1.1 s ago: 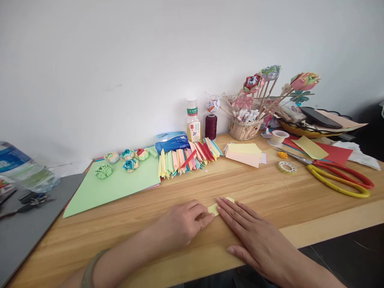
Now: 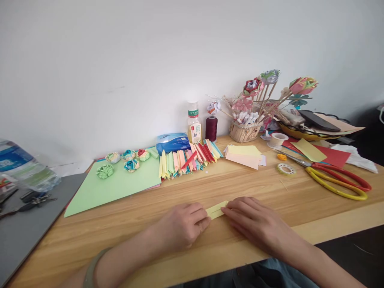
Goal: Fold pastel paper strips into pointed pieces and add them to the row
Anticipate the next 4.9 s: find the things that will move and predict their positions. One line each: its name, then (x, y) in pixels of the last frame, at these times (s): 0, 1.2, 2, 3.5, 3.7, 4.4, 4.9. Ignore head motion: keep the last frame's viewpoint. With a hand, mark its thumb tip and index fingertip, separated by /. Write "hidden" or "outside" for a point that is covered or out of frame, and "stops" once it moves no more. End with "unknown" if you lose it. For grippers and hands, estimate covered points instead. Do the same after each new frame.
yellow paper strip: (217, 210) (213, 209) (212, 209) (212, 207) (217, 211) (228, 193) (213, 160)
left hand: (207, 222)/(205, 226) (204, 208)/(203, 215) (198, 207)/(198, 211) (209, 207)/(207, 214) (214, 211)/(211, 216) (194, 185)/(200, 188) (187, 159)/(188, 160)
right hand: (235, 220)/(225, 214) (220, 202)/(224, 209) (221, 199)/(225, 201) (218, 206)/(221, 215) (222, 211)/(227, 219) (240, 198)/(241, 202) (223, 170)/(220, 171)

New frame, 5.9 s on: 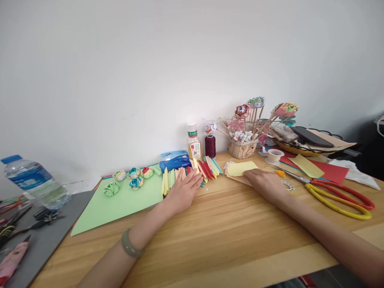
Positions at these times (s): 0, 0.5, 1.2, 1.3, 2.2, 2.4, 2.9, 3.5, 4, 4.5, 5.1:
yellow paper strip: (242, 168) (234, 181) (226, 241) (227, 243) (224, 243) (224, 243) (226, 244) (223, 229) (220, 235) stops
left hand: (196, 189)/(205, 180) (212, 200)/(217, 194) (213, 254)/(219, 266) (213, 253)/(219, 262) (205, 246)/(208, 250) (205, 246)/(208, 249) (206, 245)/(214, 249) (219, 244)/(227, 236) (207, 250)/(215, 245) (204, 252)/(211, 248) (202, 264)/(210, 255)
right hand: (252, 177)/(250, 182) (238, 183)/(242, 190) (242, 244)/(244, 252) (242, 243)/(244, 249) (243, 235)/(242, 239) (244, 236)/(246, 240) (245, 237)/(248, 240) (238, 253)/(222, 234) (247, 257)/(230, 232) (243, 260)/(229, 226) (249, 250)/(236, 230)

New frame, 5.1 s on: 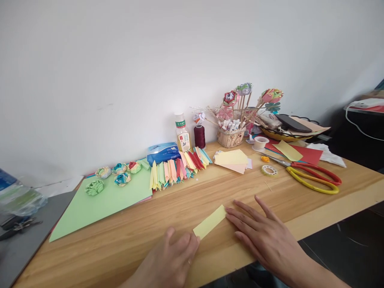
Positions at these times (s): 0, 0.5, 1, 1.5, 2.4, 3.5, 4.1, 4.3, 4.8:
yellow paper strip: (210, 222) (237, 252) (222, 223) (226, 218) (213, 210) (209, 207) (212, 204) (213, 203) (209, 202)
left hand: (193, 251)/(200, 241) (229, 265)/(218, 227) (220, 230)/(215, 205) (225, 223)/(227, 207) (211, 208)/(216, 209) (208, 214)/(214, 211) (203, 213)/(208, 210) (203, 214)/(209, 207) (200, 220)/(206, 209)
right hand: (237, 232)/(225, 216) (224, 226)/(222, 212) (224, 195)/(230, 202) (236, 202)/(243, 218) (222, 212)/(214, 201) (223, 212)/(215, 214) (221, 217)/(216, 223) (218, 217)/(216, 225) (216, 213)/(216, 220)

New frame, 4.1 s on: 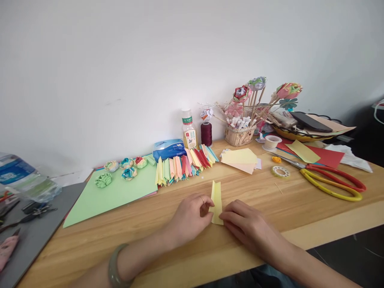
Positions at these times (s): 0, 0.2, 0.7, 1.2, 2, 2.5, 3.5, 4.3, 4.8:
yellow paper strip: (217, 203) (219, 202) (214, 201) (217, 201) (216, 201) (217, 202) (224, 223) (225, 226) (225, 227)
left hand: (208, 212)/(213, 209) (208, 213)/(214, 206) (204, 218)/(211, 208) (206, 231)/(213, 222) (200, 231)/(211, 219) (198, 229)/(207, 219) (207, 213)/(211, 207) (209, 214)/(214, 205) (210, 215)/(214, 202)
right hand: (227, 217)/(221, 223) (223, 217)/(221, 225) (221, 213)/(221, 220) (222, 211)/(221, 218) (222, 211)/(222, 216) (224, 213)/(217, 220) (222, 200)/(221, 202) (220, 206)/(217, 210) (219, 208)/(217, 210)

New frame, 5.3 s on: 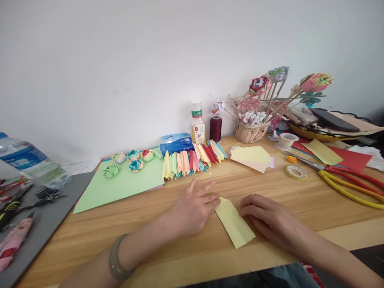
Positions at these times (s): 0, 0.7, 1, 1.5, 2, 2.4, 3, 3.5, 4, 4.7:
yellow paper strip: (234, 223) (226, 198) (225, 197) (224, 197) (224, 197) (230, 201) (236, 221) (235, 222) (234, 225) (234, 226)
left hand: (214, 209)/(223, 202) (216, 215)/(217, 217) (216, 218)/(218, 218) (218, 218)/(221, 217) (221, 218)/(221, 216) (215, 209)/(214, 207) (214, 210)/(222, 208) (216, 210)/(221, 208) (219, 208)/(221, 207) (209, 206)/(221, 210)
right hand: (249, 214)/(240, 219) (233, 210)/(229, 216) (233, 206)/(232, 214) (235, 206)/(233, 213) (235, 207)/(231, 208) (239, 223)/(227, 220) (231, 200)/(231, 202) (233, 200)/(229, 202) (232, 208)/(227, 210) (233, 209)/(229, 213)

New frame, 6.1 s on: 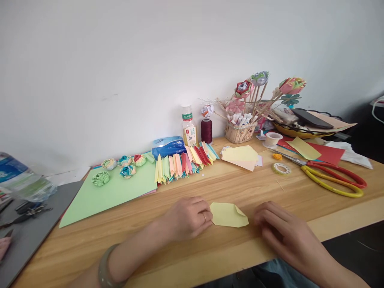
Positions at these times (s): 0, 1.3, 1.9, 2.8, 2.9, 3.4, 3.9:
yellow paper strip: (228, 214) (224, 207) (219, 195) stops
left hand: (214, 220)/(210, 221) (214, 214)/(214, 221) (210, 200)/(211, 207) (212, 200)/(211, 204) (211, 202)/(211, 205) (207, 203)/(208, 203) (207, 201)/(208, 203)
right hand: (261, 223)/(254, 228) (241, 208)/(239, 216) (235, 196)/(232, 203) (241, 190)/(228, 195) (237, 189)/(229, 197) (231, 188)/(231, 195) (230, 188)/(231, 193)

